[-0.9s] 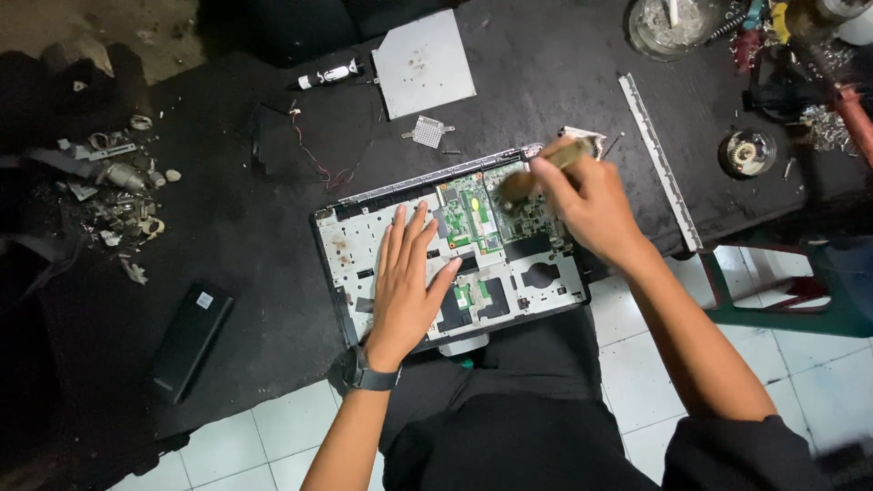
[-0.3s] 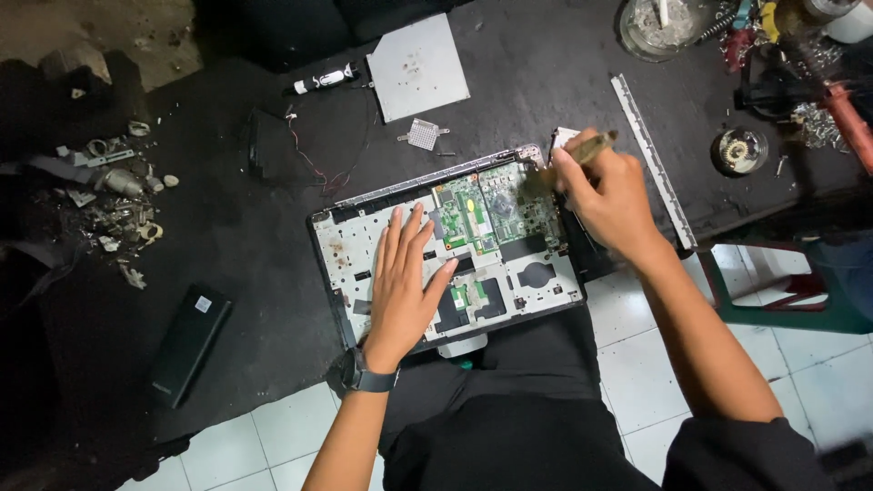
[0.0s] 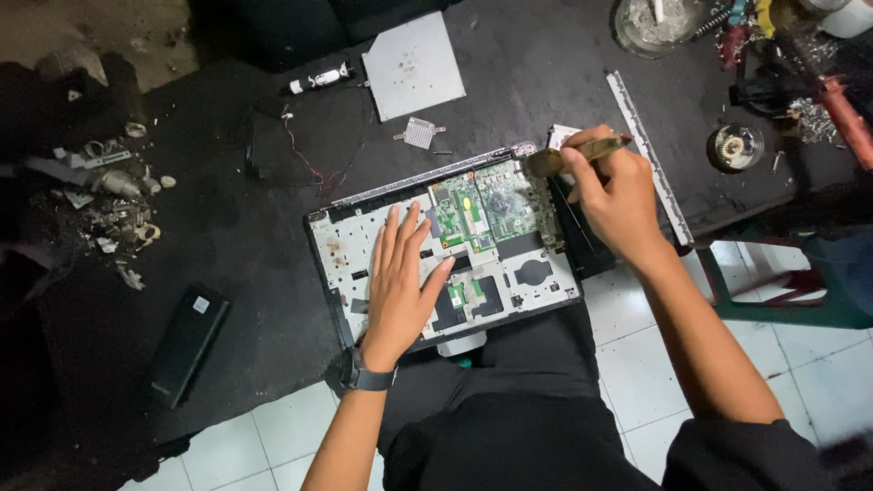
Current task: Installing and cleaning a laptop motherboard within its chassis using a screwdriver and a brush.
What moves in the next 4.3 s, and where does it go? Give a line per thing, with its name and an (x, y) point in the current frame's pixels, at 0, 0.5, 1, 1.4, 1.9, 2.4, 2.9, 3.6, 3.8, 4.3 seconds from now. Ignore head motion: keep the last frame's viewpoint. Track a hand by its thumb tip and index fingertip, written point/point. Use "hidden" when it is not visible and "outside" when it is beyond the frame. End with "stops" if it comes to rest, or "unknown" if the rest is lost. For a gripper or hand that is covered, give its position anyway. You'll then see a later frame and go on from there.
wooden-handled brush: (576, 154) (627, 180) (603, 179) stops
thin black screwdriver: (576, 221) (576, 221) (576, 221) (569, 203) (494, 169) (473, 157) (468, 163) (469, 162) (473, 160) (493, 158)
right hand: (568, 151)/(566, 153) (602, 184)/(631, 204) (582, 219)/(603, 216) (580, 223)/(589, 227) (530, 197)/(505, 167) (449, 168)/(458, 169) (443, 178)/(455, 181) (446, 177)/(454, 181) (448, 174)/(457, 179) (467, 154)/(472, 160)

